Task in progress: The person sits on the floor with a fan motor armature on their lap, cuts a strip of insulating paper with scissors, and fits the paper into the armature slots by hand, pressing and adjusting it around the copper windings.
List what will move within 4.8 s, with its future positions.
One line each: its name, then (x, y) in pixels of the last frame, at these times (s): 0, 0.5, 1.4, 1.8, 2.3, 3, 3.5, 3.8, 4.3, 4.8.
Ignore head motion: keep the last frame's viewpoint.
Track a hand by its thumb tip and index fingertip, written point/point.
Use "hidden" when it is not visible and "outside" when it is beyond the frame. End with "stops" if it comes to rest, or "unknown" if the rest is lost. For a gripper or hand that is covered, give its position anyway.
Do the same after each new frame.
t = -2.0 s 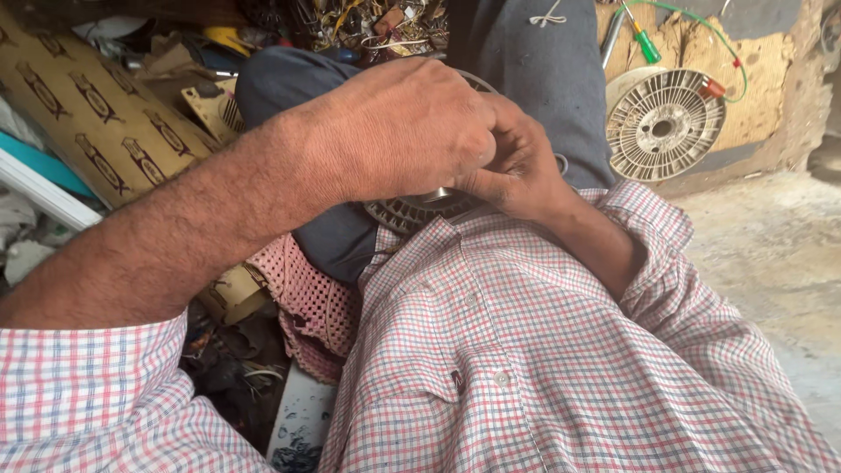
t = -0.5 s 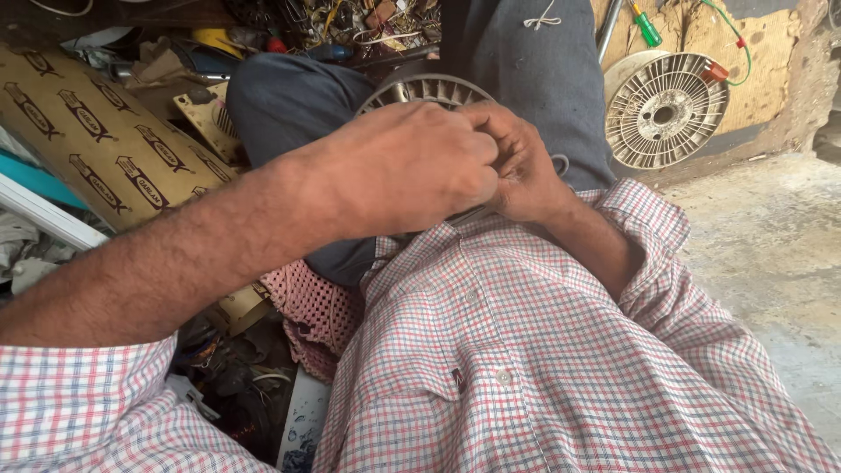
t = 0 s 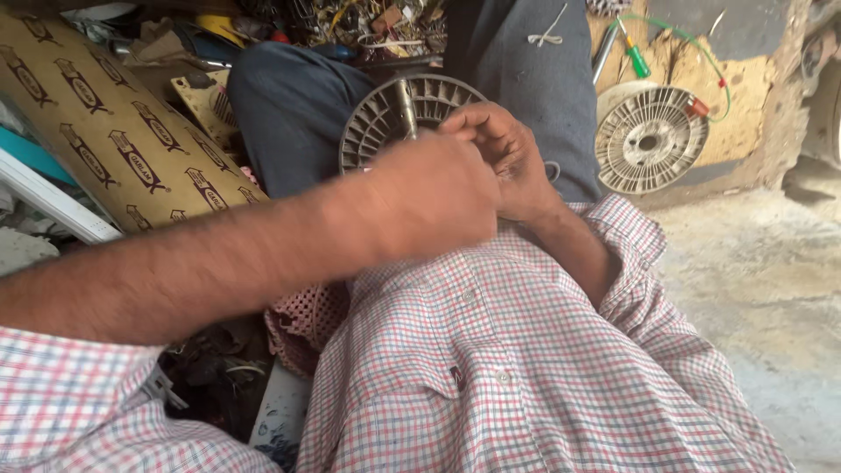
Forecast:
fan motor armature with steel shaft: (415, 158) (431, 164) (437, 162) (436, 157) (436, 164) (424, 178) (444, 161) (429, 175) stops
left hand: (457, 217)/(449, 209) (467, 177)/(448, 108) (481, 171)/(457, 169) (435, 182)/(403, 124) (451, 182)/(451, 169) (412, 204)/(381, 173) (427, 176)/(415, 181) (390, 130)/(384, 127) (421, 118)/(422, 101) (473, 111)/(441, 93)
right hand: (447, 183)/(448, 131) (464, 178)/(473, 145) (482, 172)/(485, 138) (482, 163)/(485, 142) (474, 167)/(481, 149) (492, 120)/(461, 87) (451, 140)/(431, 145) (423, 93)/(416, 87) (541, 223)/(541, 231) (482, 62)/(487, 63)

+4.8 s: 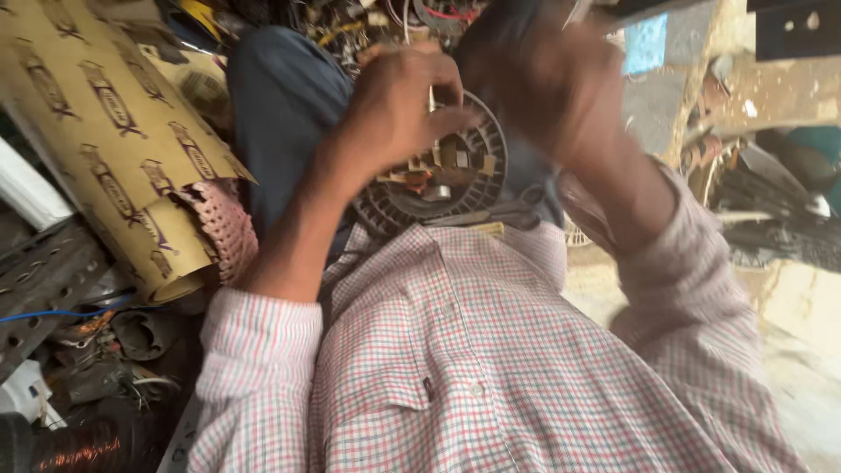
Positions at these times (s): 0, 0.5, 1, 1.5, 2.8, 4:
left hand: (477, 124)/(449, 104) (433, 116)/(433, 108) (458, 195)/(445, 208) (507, 102)/(469, 84) (428, 185)/(398, 117) (442, 165)/(441, 149)
right hand: (484, 88)/(488, 90) (474, 70)/(482, 61) (573, 159)/(591, 146) (503, 32)/(507, 28) (456, 174)/(471, 162) (470, 150)/(445, 133)

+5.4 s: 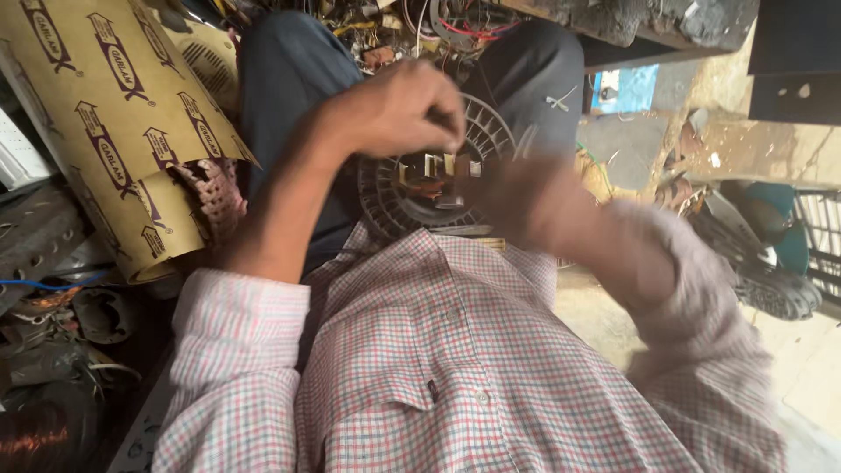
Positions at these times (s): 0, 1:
left hand: (466, 151)/(465, 146) (465, 195)/(470, 185)
right hand: (500, 192)/(489, 185) (501, 117)/(507, 106)

